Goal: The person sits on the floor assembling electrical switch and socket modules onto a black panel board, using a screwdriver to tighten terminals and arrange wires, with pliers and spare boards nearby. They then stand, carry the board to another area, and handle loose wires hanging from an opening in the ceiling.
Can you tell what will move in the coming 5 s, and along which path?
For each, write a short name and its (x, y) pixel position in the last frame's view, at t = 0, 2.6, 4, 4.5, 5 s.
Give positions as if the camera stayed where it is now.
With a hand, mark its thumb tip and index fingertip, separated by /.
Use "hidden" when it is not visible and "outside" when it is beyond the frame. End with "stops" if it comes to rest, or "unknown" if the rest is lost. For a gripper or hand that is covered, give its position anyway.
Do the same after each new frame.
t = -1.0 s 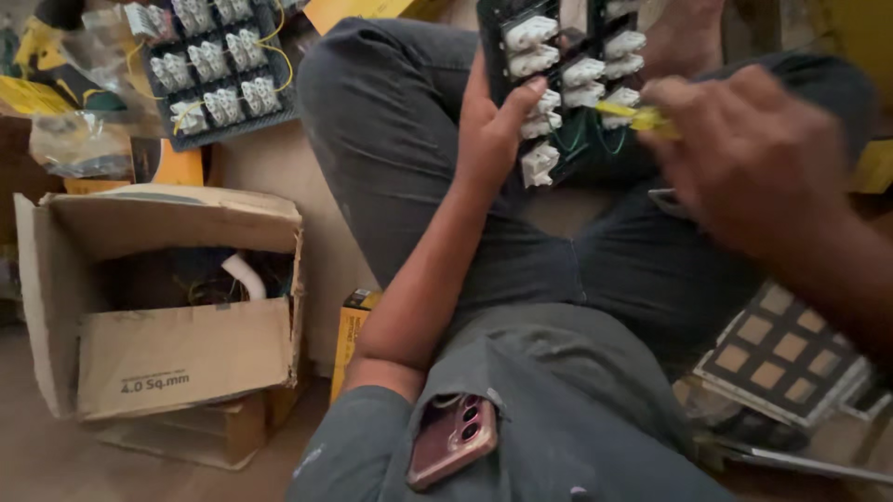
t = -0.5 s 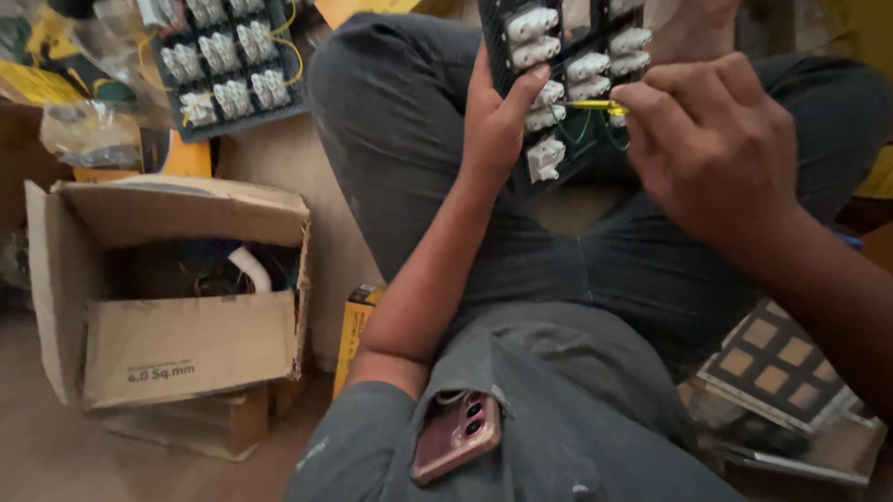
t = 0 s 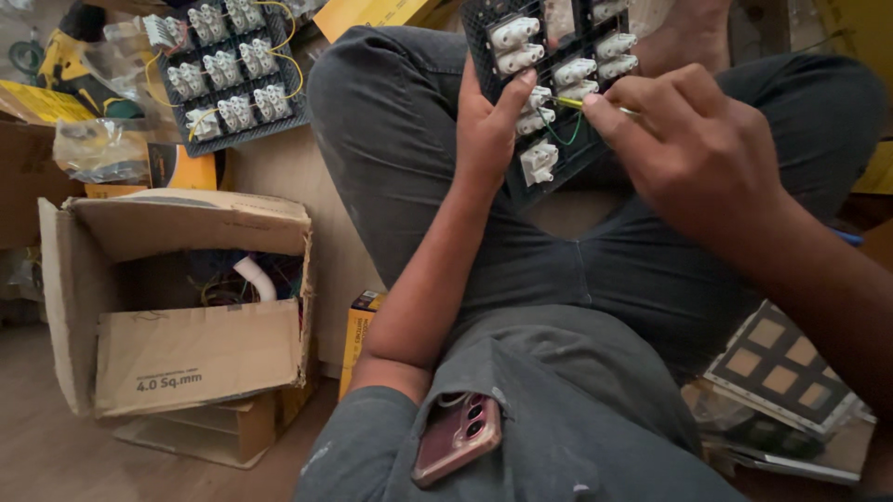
black switch panel with green wire: (555, 77) (574, 66) (557, 87) (552, 95) (568, 87)
left hand: (529, 75)/(521, 45) (544, 61)/(519, 30) (524, 83)/(509, 47) (523, 87)/(505, 50) (549, 104)/(521, 58)

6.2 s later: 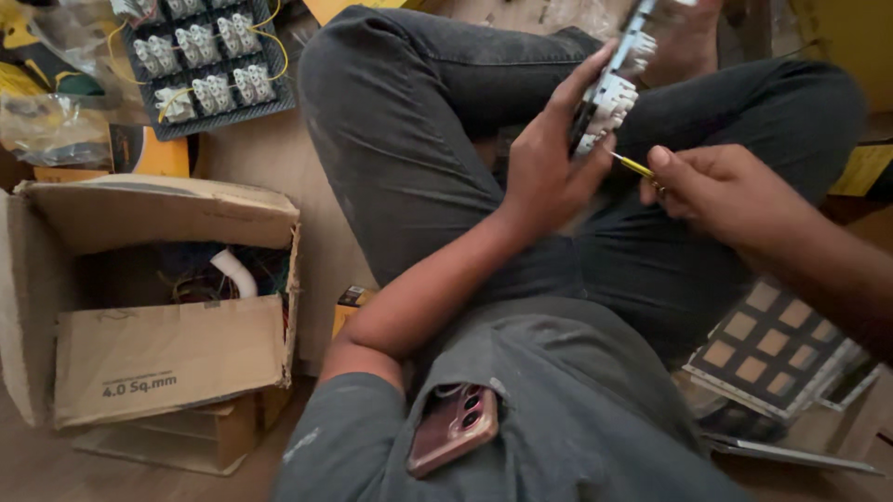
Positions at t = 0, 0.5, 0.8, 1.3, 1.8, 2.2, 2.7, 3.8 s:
black switch panel with green wire: (614, 70) (560, 55) (562, 49) (548, 53) (560, 45) (569, 40) (570, 48) (562, 42)
yellow screwdriver: (650, 174) (605, 146) (615, 105) (592, 101) (614, 122) (622, 111) (632, 126) (626, 90)
left hand: (595, 136)/(571, 68) (529, 58)/(497, 13) (531, 60)/(488, 8) (512, 56)/(463, 11) (509, 59)/(497, 25) (528, 71)/(508, 29) (529, 74)/(511, 30) (530, 79)/(505, 27)
right hand: (657, 159)/(648, 203) (581, 144)/(594, 108) (589, 96)/(602, 93) (577, 101)/(592, 88) (588, 96)/(595, 90) (596, 89)/(590, 101) (609, 102)/(609, 97) (595, 94)/(591, 98)

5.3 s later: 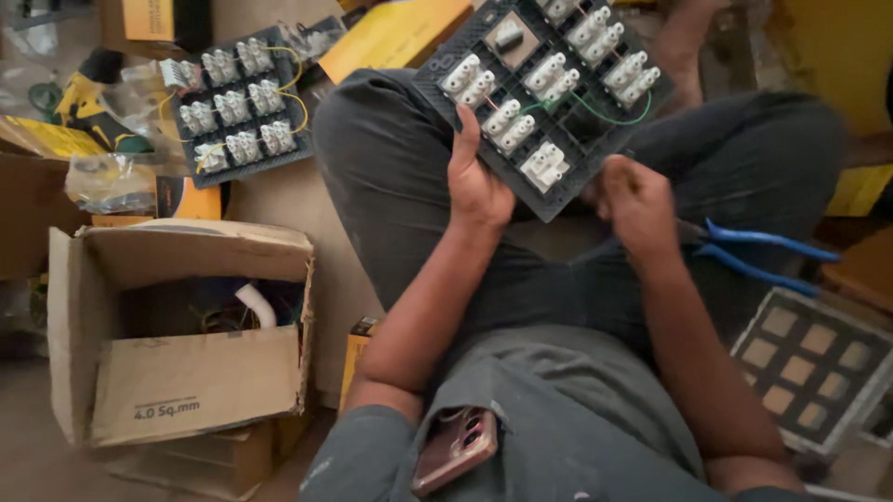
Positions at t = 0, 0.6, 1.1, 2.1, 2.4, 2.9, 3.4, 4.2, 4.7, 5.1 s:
black switch panel with green wire: (544, 86) (574, 73) (519, 64) (534, 84) (541, 83) (581, 100) (581, 102) (602, 112) (600, 111) (588, 108)
yellow screwdriver: hidden (672, 121) (653, 158) (631, 176) (644, 164) (661, 178) (667, 187) (662, 187) (669, 177) (661, 185)
left hand: (465, 113)/(487, 85) (569, 164)/(562, 127) (538, 150)/(530, 120) (559, 159)/(549, 134) (563, 160)/(559, 138) (581, 179)/(578, 146) (581, 181)/(575, 144) (584, 191)/(576, 129) (582, 188)/(575, 125) (584, 187)/(579, 143)
right hand: (613, 153)/(599, 179) (652, 123)/(631, 127) (668, 192)/(663, 151) (636, 185)/(641, 172) (651, 165)/(657, 155) (667, 180)/(674, 170) (681, 188)/(685, 181) (677, 191)/(687, 177) (682, 185)/(688, 172) (694, 176)/(678, 181)

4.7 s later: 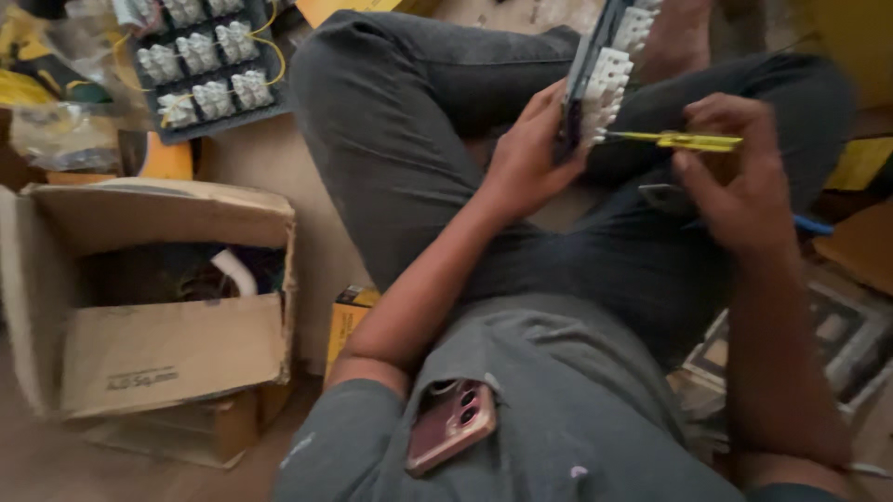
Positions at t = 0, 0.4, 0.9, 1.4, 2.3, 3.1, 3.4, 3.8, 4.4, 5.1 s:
black switch panel with green wire: (607, 63) (594, 60) (593, 61) (580, 62) (560, 95) stops
yellow screwdriver: (673, 139) (664, 148) (663, 145) (672, 143) hidden hidden (617, 33) (650, 106) (618, 290) (657, 306)
short thin wire piece: hidden hidden hidden hidden hidden outside (594, 14) outside outside (561, 53)
left hand: (581, 150)/(578, 80) (583, 149)/(581, 100) (580, 149)/(577, 97) (579, 147)/(570, 105) (603, 125)/(587, 160) outside (591, 19)/outside outside (505, 2)/(526, 12) (556, 62)/(580, 62)
right hand: (686, 148)/(693, 134) (698, 139)/(681, 144) (689, 137)/(703, 120) (672, 142)/(697, 116) outside outside (594, 35)/(604, 29) (624, 137)/(622, 120) (620, 313)/(619, 282) (665, 336)/(686, 315)

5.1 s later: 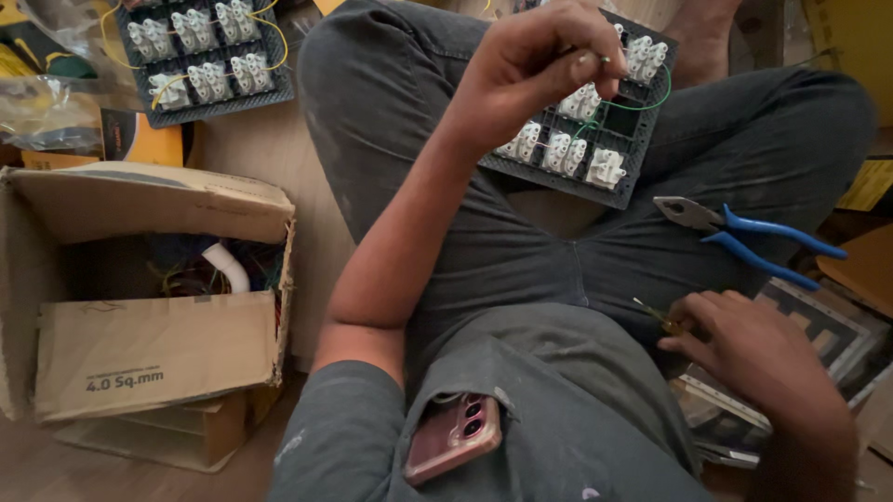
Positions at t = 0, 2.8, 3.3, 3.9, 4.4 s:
blue-handled pliers: (726, 227) hidden (663, 90) (667, 122) (642, 91)
short thin wire piece: (593, 59) hidden (610, 61) (589, 114) (605, 64)
left hand: (587, 67)/(612, 69) (601, 55)/(603, 36) (609, 79)/(603, 75) (592, 118)/(593, 125) (600, 91)/(594, 76)

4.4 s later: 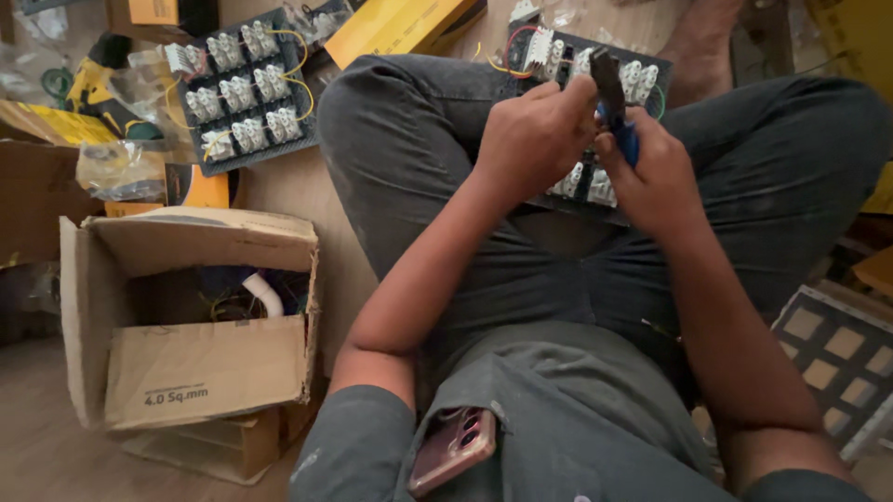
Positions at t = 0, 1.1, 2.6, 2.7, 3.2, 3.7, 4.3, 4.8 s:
blue-handled pliers: (617, 114) (777, 54) (741, 72) (727, 72) (664, 86) (665, 95) (659, 87) (657, 94)
short thin wire piece: (594, 89) hidden (674, 74) (651, 52) (646, 52) (641, 64) (637, 57) (633, 66)
left hand: (593, 114)/(584, 101) (704, 87)/(713, 125) (650, 85)/(662, 65) (644, 73)/(650, 54) (642, 67)/(641, 48) (636, 65)/(644, 73) (637, 80)/(631, 49) (628, 65)/(619, 93)
right hand: (601, 136)/(612, 125) (773, 47)/(742, 32) (697, 74)/(694, 70) (690, 80)/(687, 66) (643, 98)/(656, 79) (653, 98)/(665, 70) (636, 100)/(644, 96) (638, 97)/(647, 102)

